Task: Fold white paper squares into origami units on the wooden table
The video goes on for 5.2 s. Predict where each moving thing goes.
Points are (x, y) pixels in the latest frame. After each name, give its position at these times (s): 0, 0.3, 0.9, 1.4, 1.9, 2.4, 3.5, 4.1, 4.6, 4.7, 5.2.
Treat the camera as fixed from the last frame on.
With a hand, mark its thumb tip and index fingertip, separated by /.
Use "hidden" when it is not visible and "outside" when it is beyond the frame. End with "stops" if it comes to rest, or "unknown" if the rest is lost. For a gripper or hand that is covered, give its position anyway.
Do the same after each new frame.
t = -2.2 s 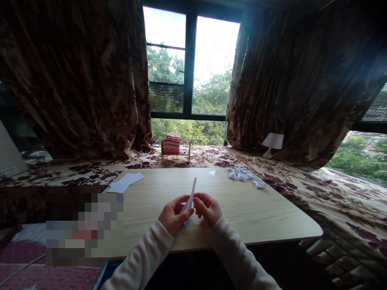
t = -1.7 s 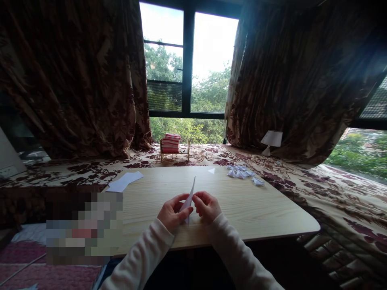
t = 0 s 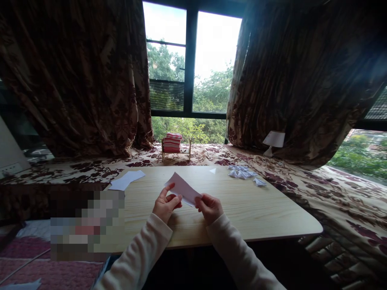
white paper sheet: (183, 189) (184, 189) (186, 190) (187, 189) (187, 189) (187, 192) (192, 199) (192, 199) (192, 200) (192, 200) (197, 193)
white paper sheet: (183, 190) (184, 189) (185, 190) (186, 189) (186, 189) (186, 192) (191, 198) (191, 198) (191, 198) (191, 199) (169, 170)
left hand: (183, 196)/(175, 184) (182, 193)/(170, 183) (184, 194)/(185, 193) (184, 195)/(185, 192) (188, 199)/(181, 185) (188, 199)/(181, 185) (193, 204)/(192, 194) (193, 203)/(192, 194) (193, 203)/(193, 194) (193, 203)/(192, 194) (155, 168)/(155, 169)
right hand: (196, 197)/(196, 204) (197, 195)/(197, 201) (194, 200)/(193, 198) (190, 205)/(188, 198) (190, 203)/(188, 198) (191, 201)/(188, 199) (196, 196)/(190, 204) (196, 197)/(190, 203) (196, 198)/(190, 203) (194, 200)/(190, 204) (197, 199)/(195, 203)

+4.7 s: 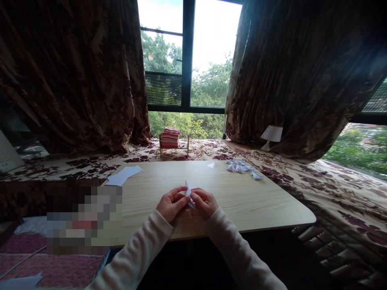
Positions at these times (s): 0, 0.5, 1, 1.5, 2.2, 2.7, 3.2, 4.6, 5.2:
white paper sheet: (189, 194) (194, 187) (190, 193) (188, 193) (188, 197) (189, 201) (188, 202) (190, 194) (191, 196)
white paper sheet: (187, 193) (166, 165) (124, 174) stops
left hand: (189, 197)/(189, 188) (151, 163)/(151, 164) (119, 155)/(117, 153) (187, 187)/(187, 191) (187, 193)/(188, 194) (186, 195)/(189, 194) (181, 187)/(185, 197) (184, 193)/(182, 184) (186, 195)/(188, 196)
right hand: (191, 194)/(187, 198) (194, 193)/(192, 196) (192, 195)/(192, 200) (193, 201)/(193, 206) (191, 195)/(190, 191) (195, 198)/(190, 197) (199, 200)/(188, 199) (196, 193)/(194, 193) (198, 192)/(199, 185)

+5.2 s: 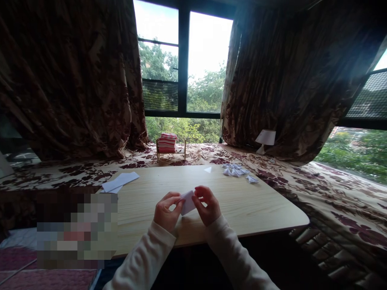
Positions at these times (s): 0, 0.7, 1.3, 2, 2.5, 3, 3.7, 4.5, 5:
white paper sheet: (187, 202) (188, 202) (190, 205) (191, 206) (193, 206) (192, 207) (190, 192) (186, 191) (187, 188)
left hand: (183, 201)/(185, 202) (184, 201)/(186, 202) (184, 201)/(185, 203) (186, 202)/(185, 204) (187, 203)/(186, 203) (185, 202)/(185, 210) (182, 199)/(183, 206) (180, 199)/(177, 208) (183, 199)/(182, 206)
right hand: (194, 198)/(195, 191) (193, 197)/(194, 196) (196, 196)/(196, 197) (194, 197)/(195, 190) (196, 194)/(196, 197) (196, 195)/(196, 198) (192, 198)/(192, 203) stops

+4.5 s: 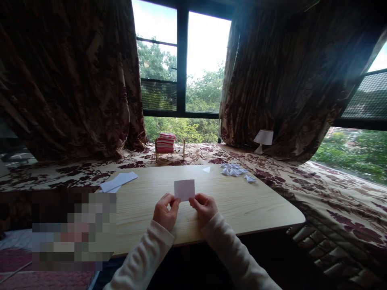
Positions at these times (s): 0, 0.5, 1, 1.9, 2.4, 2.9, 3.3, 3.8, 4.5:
white paper sheet: (184, 190) (186, 188) (183, 189) (185, 188) (188, 188) (189, 197) (189, 205) stops
left hand: (178, 198)/(176, 207) (182, 198)/(181, 205) (181, 198)/(181, 205) (181, 198)/(182, 205) (185, 199)/(185, 207) (187, 202)/(188, 209) (184, 200)/(187, 210) (183, 201)/(188, 207) (183, 198)/(190, 205)
right hand: (190, 198)/(191, 203) (190, 196)/(191, 202) (190, 196)/(193, 205) (194, 193)/(193, 198) (188, 197)/(188, 199) (194, 198)/(192, 196) (192, 203)/(188, 201) stops

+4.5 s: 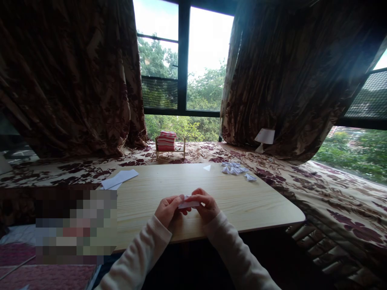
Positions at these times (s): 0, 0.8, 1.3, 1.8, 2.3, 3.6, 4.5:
white paper sheet: (189, 202) (191, 198) (190, 203) (183, 193) (188, 200) stops
left hand: (183, 196)/(190, 203) (187, 199)/(192, 199) (187, 198)/(190, 203) (189, 200)/(188, 198) (188, 200)/(185, 194) (185, 200)/(185, 198) (185, 199)/(183, 199)
right hand: (191, 203)/(186, 202) (197, 192)/(191, 196) (193, 196)/(193, 199) (192, 199)/(194, 191) (193, 198)/(192, 200) (192, 200)/(192, 203) (193, 199)/(194, 203)

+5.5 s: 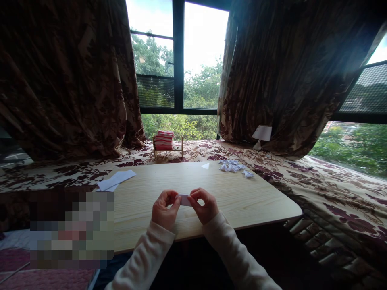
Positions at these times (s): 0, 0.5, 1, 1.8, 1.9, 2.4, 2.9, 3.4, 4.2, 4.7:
white paper sheet: (185, 201) (186, 201) (189, 198) (185, 193) (186, 193) (187, 193) (187, 192) (194, 188) (185, 193) (186, 194)
left hand: (181, 198)/(177, 195) (183, 201)/(186, 201) (184, 199)/(186, 201) (181, 195)/(182, 194) (182, 195)/(183, 193) (183, 195)/(182, 193) (190, 196)/(189, 200) (172, 192)/(173, 192) (181, 198)/(181, 205) (182, 199)/(181, 207)
right hand: (190, 198)/(191, 201) (192, 199)/(190, 193) (194, 190)/(193, 191) (191, 190)/(189, 196) (194, 189)/(191, 194) (191, 192)/(191, 197) (191, 191)/(192, 197) (200, 189)/(200, 196) (192, 195)/(192, 197) (183, 200)/(182, 197)

